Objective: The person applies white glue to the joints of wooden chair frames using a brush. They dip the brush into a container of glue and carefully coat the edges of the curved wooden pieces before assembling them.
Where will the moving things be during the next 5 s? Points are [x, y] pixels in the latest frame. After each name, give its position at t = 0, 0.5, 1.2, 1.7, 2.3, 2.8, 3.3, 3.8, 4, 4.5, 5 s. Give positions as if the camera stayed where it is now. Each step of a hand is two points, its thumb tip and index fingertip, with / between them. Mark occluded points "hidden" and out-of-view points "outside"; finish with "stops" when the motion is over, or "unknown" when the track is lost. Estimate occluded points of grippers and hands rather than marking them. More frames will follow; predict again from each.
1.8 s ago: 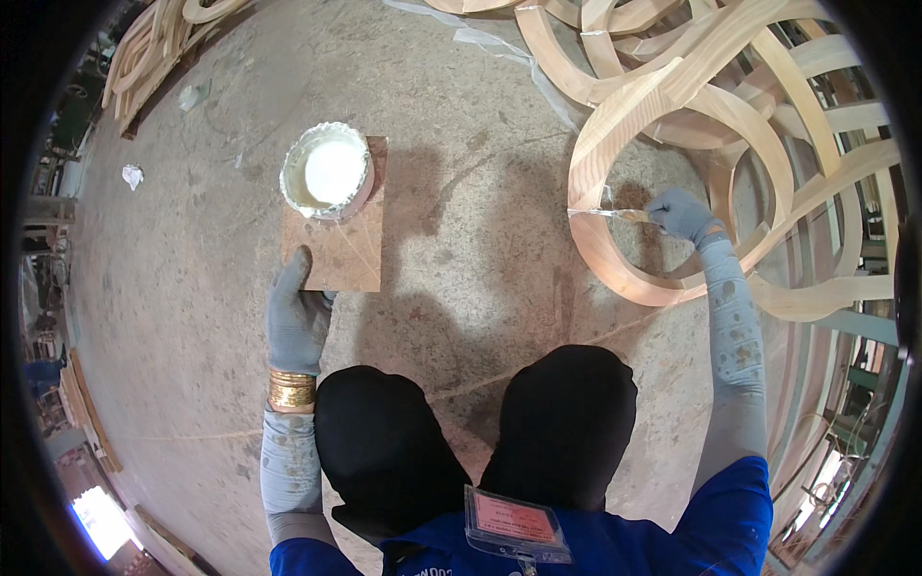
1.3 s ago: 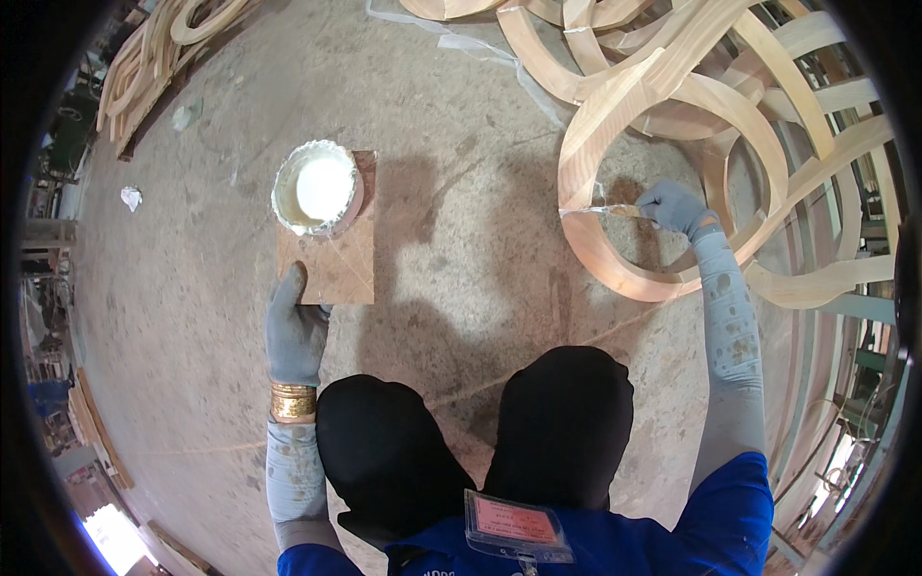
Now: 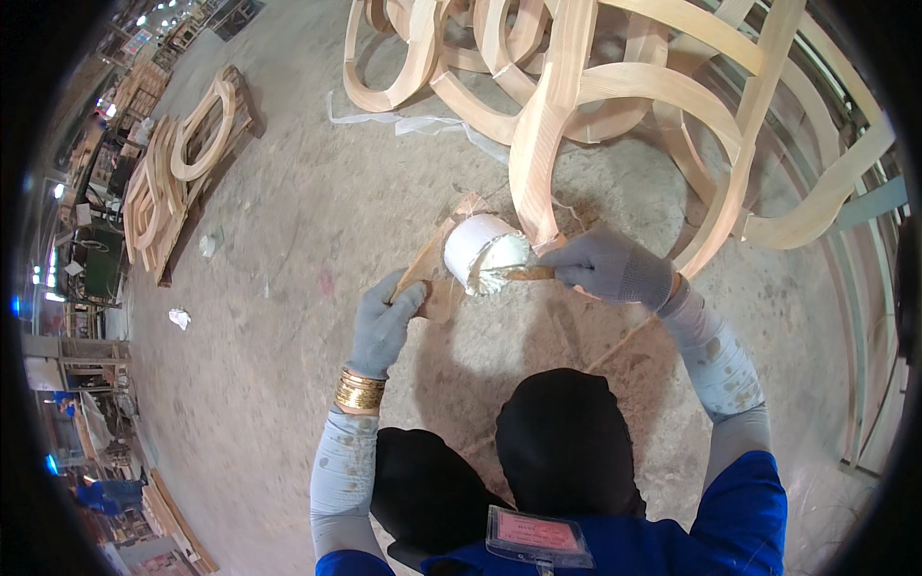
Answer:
white glue cup fixed on a wooden board: [464, 259] [469, 262] [462, 254] [465, 240] [499, 262] [436, 248] [382, 268] [342, 287] [333, 299] [320, 304] [321, 304]
small wooden-handled glue brush: [529, 274] [527, 262] [525, 258] [525, 277] [587, 233] [573, 234] [588, 224] [575, 228] [573, 228] [572, 226] [577, 221]
left hand: [421, 287]/[427, 276] [426, 287]/[431, 279] [421, 280]/[427, 270] [421, 274]/[426, 261] [471, 269]/[474, 275] [408, 265]/[412, 264] [352, 298]/[359, 292] [317, 320]/[321, 315] [308, 332]/[313, 326] [294, 344]/[300, 337] [297, 342]/[303, 335]
right hand: [563, 272]/[545, 267] [572, 274]/[550, 260] [568, 266]/[551, 255] [558, 284]/[540, 276] [622, 242]/[609, 232] [598, 228]/[598, 233] [611, 216]/[610, 219] [592, 220]/[597, 223] [591, 218]/[599, 221] [587, 215]/[593, 215] [590, 211]/[593, 214]

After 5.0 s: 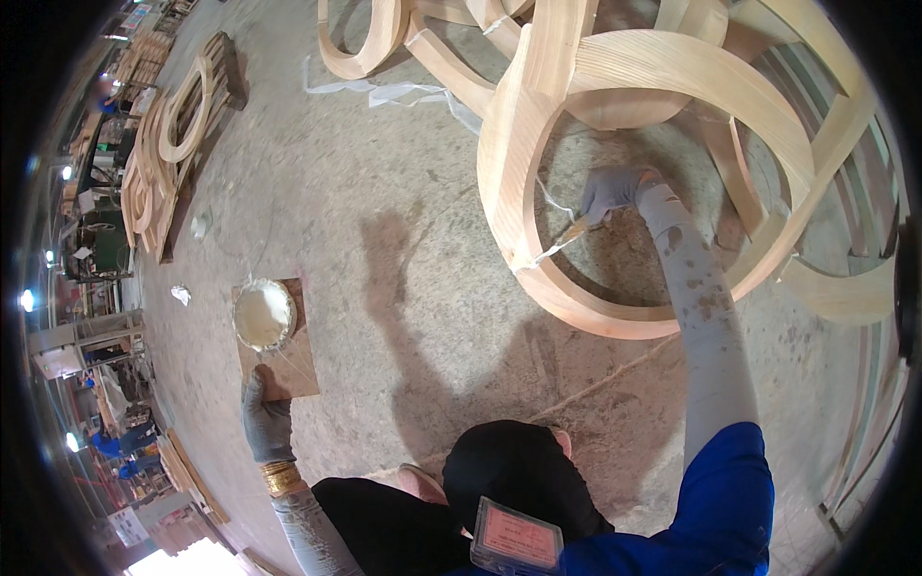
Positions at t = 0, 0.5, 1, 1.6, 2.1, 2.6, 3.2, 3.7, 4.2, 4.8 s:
white glue cup fixed on a wooden board: [272, 333] [272, 329] [266, 329] [253, 338] [247, 345] [252, 333] [256, 329] stops
small wooden-handled glue brush: [572, 232] [576, 231] [550, 259] [556, 258] [552, 260] [571, 253] [561, 251] [567, 246] [587, 239] [564, 247]
right hand: [589, 222]/[594, 223] [598, 215]/[597, 214] [574, 250]/[582, 251] [575, 255]/[583, 257] [576, 256]/[582, 254] [593, 251]/[599, 247] [587, 238]/[598, 238] [588, 233]/[597, 235] [604, 239]/[609, 236] [590, 240]/[595, 239]

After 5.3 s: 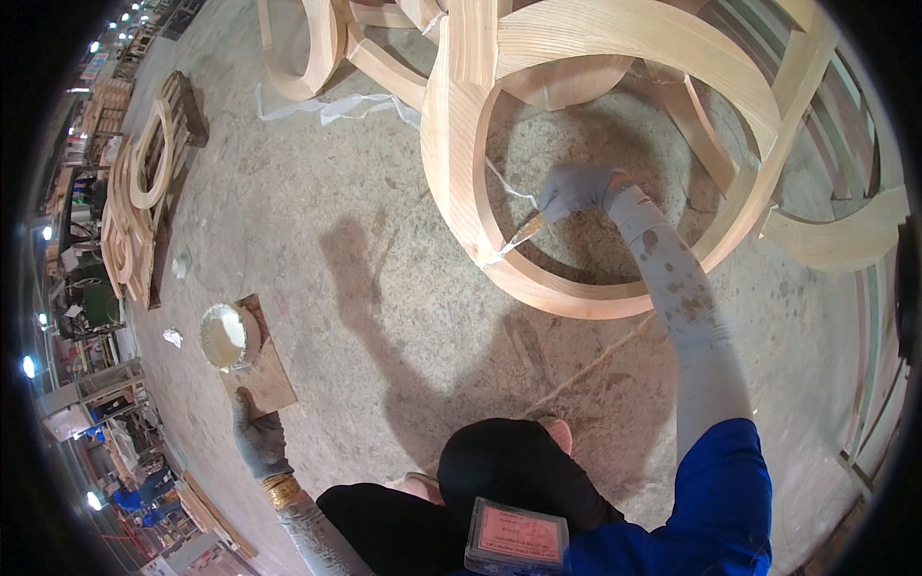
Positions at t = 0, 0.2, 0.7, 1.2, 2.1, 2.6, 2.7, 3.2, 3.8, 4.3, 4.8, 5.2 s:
white glue cup fixed on a wooden board: [244, 351] [243, 349] [242, 343] [341, 315] [382, 329] [486, 350] [517, 367] [636, 313] [684, 309] [626, 285] [636, 285] [629, 273]
small wooden-handled glue brush: [529, 229] [543, 218] [560, 227] [599, 259] [688, 295] [593, 425] [638, 415] [710, 401] [710, 396] [714, 362] [701, 326] [687, 301]
left hand: [235, 397]/[240, 382] [237, 396]/[240, 381] [228, 394]/[233, 373] [302, 357]/[312, 337] [335, 362]/[354, 339] [402, 378]/[419, 350] [422, 395]/[437, 363] [505, 375]/[521, 319] [566, 379]/[575, 312] [556, 322]/[560, 286] [589, 302]/[591, 289] [604, 280]/[600, 274]
right hand: [552, 219]/[559, 214] [564, 206]/[579, 202] [583, 241]/[581, 224] [606, 292]/[589, 285] [695, 313]/[697, 310] [637, 466]/[633, 436] [666, 462]/[668, 429] [753, 417]/[752, 386] [726, 423]/[722, 400] [715, 401]/[729, 373] [720, 367]/[722, 336] [710, 333]/[704, 313]

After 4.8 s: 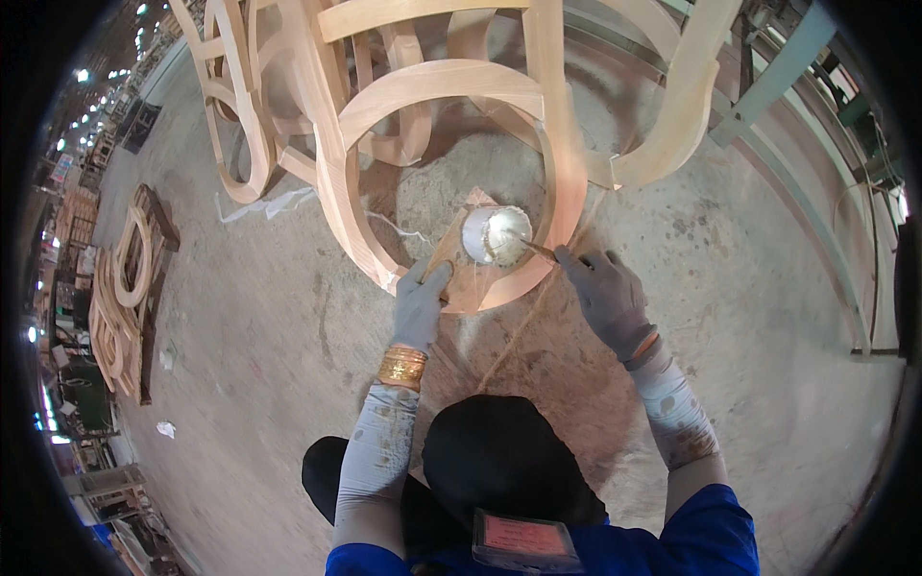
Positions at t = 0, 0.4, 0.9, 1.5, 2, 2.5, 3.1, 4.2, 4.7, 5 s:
white glue cup fixed on a wooden board: [481, 246] [486, 248] [488, 244] [424, 260] [380, 277] [353, 286] [326, 319] [339, 301] [376, 289] [433, 279]
small wooden-handled glue brush: [542, 251] [551, 253] [554, 256] [554, 247] [563, 253] [562, 259] [548, 252] [559, 271] [566, 274] [546, 295]
left hand: [445, 267]/[451, 263] [466, 257]/[467, 258] [464, 253]/[466, 252] [398, 276]/[409, 271] [345, 309]/[356, 298] [316, 326]/[324, 312] [293, 362]/[302, 347] [305, 345]/[309, 329] [336, 328]/[342, 314] [393, 309]/[395, 300]
right hand: [582, 278]/[567, 252] [582, 269]/[572, 257] [575, 267]/[577, 261] [574, 252]/[573, 252] [588, 263]/[577, 254] [586, 271]/[580, 264] [567, 254]/[568, 249] [577, 288]/[573, 273] [587, 294]/[581, 279] [584, 314]/[572, 291]

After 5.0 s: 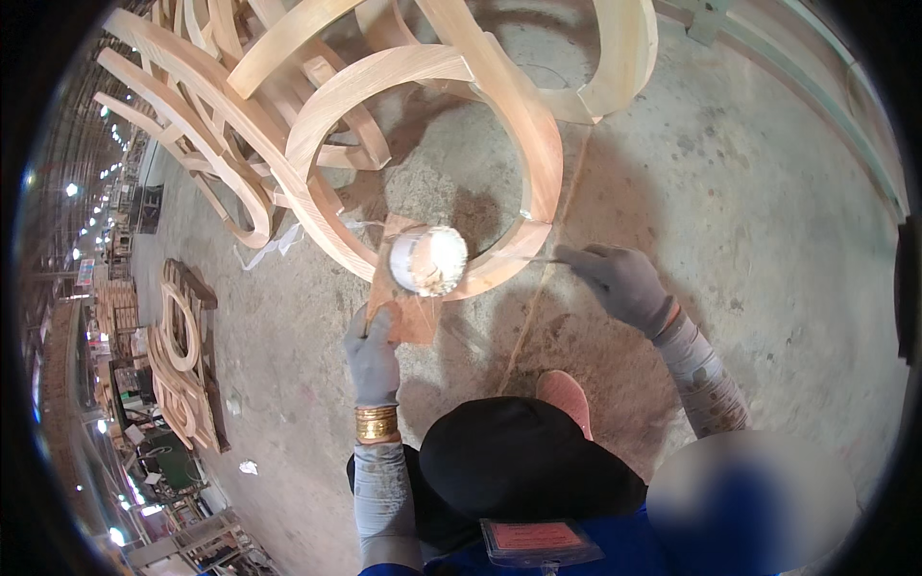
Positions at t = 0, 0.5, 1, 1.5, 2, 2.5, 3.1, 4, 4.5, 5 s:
white glue cup fixed on a wooden board: [418, 274] [437, 258] [419, 240] [451, 241] [457, 247] [496, 257] [418, 288] [391, 294] [355, 338] [341, 359]
small wooden-handled glue brush: [537, 259] [484, 261] [481, 250] [516, 268] [514, 300] [575, 264] [566, 233] [584, 236] [566, 209] [536, 210]
left hand: [383, 314]/[389, 304] [393, 298]/[400, 283] [376, 288]/[379, 270] [403, 286]/[409, 270] [415, 284]/[424, 276] [460, 278]/[463, 275] [389, 317]/[392, 307] [363, 328]/[366, 314] [330, 374]/[338, 360] [319, 398]/[326, 385]
right hand: [585, 270]/[565, 248] [543, 271]/[523, 257] [539, 262]/[519, 247] [548, 279]/[532, 265] [545, 309]/[526, 304] [592, 285]/[590, 270] [583, 246]/[581, 240] [604, 255]/[601, 245] [578, 218]/[579, 216] [549, 208]/[550, 198]

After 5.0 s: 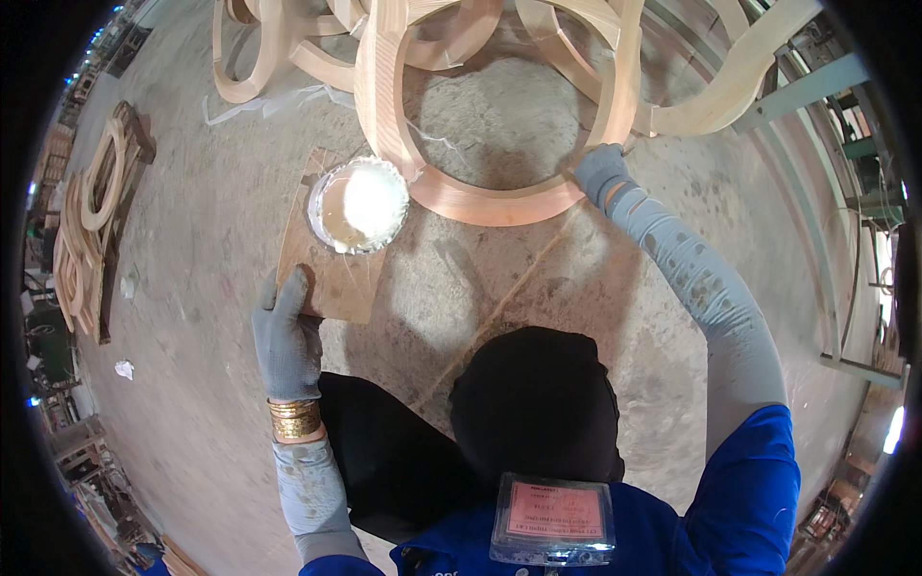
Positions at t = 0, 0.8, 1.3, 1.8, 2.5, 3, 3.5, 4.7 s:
white glue cup fixed on a wooden board: [344, 229] [337, 234] [334, 236] [336, 235] [337, 232] [334, 234] [331, 236] [339, 211]
small wooden-handled glue brush: [572, 174] [568, 175] [564, 172] [567, 173] [570, 171] [568, 169] [566, 169] [588, 211]
left hand: [293, 273]/[302, 261] [288, 280]/[298, 268] [290, 281]/[298, 266] [288, 279]/[298, 266] [290, 278]/[300, 263] [288, 278]/[297, 265] [287, 279]/[296, 264] [296, 251]/[300, 233]
right hand: [587, 178]/[589, 171] [584, 174]/[580, 164] [580, 170]/[583, 163] [579, 168]/[582, 162] [589, 173]/[586, 165] [586, 169]/[583, 161] [583, 166]/[579, 159] [594, 231]/[586, 238]

